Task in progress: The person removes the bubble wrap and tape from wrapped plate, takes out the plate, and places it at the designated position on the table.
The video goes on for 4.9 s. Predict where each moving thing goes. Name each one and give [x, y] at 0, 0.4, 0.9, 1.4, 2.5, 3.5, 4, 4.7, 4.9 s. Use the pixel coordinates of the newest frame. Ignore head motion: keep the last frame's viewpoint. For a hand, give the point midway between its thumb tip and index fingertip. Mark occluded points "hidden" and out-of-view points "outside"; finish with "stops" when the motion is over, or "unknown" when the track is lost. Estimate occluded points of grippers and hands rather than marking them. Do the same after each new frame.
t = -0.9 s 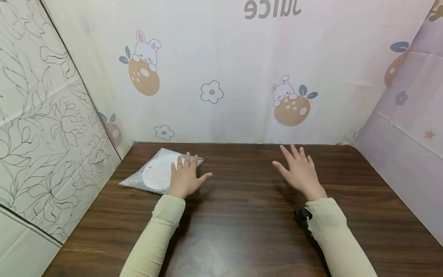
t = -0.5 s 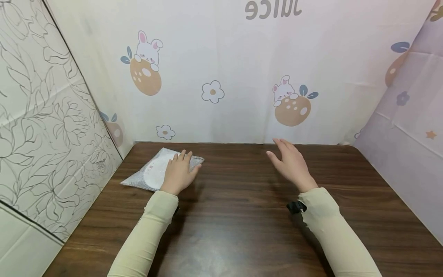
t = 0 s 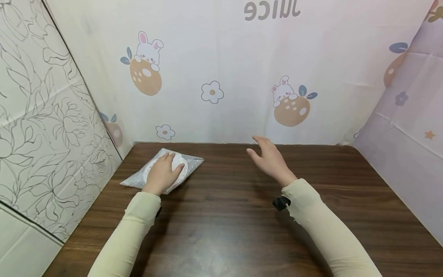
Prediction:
white round plate with printed pattern: [166, 170] [166, 170] [166, 170] [166, 170] [167, 170] [177, 172] [183, 173] [195, 174] [198, 174]
clear bubble wrap sheet: [165, 170] [165, 170] [165, 170] [165, 170] [168, 170] [178, 171] [184, 173] [196, 174] [199, 174]
left hand: [184, 159] [166, 161] [155, 163] [154, 164] [155, 170] [166, 171] [173, 172] [186, 173] [190, 174]
right hand: [257, 143] [239, 147] [214, 154] [201, 165] [197, 171] [204, 170] [210, 173] [223, 176] [227, 177]

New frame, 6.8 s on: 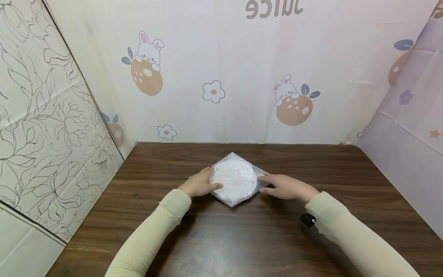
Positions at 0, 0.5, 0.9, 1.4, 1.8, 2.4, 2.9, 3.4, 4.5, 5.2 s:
left hand: [224, 176] [228, 177] [230, 177] [239, 182] [240, 185] unknown
right hand: [266, 185] [271, 186] [272, 182] [267, 173] [264, 176] stops

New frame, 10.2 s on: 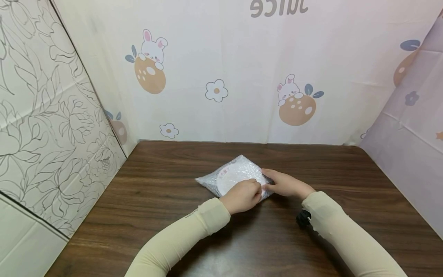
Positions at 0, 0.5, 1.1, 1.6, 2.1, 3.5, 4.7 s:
left hand: [267, 196] [266, 195] [266, 195] [265, 194] [265, 193] [263, 187] [258, 177]

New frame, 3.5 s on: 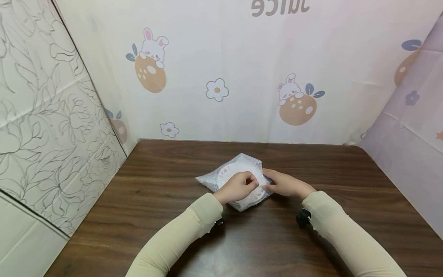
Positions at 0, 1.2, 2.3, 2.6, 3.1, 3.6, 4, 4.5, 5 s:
left hand: [264, 187] [259, 177] [228, 155] [223, 153] [223, 157] [224, 162] [222, 164] [221, 162] [226, 163]

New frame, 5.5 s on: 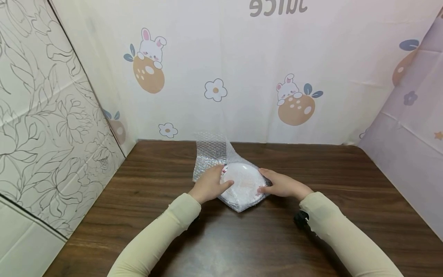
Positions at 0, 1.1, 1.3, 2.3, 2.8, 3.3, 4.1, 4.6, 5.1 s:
right hand: [266, 179] [265, 178] [263, 175] [269, 163] [275, 158] [280, 160] [282, 160] [277, 145] [263, 160]

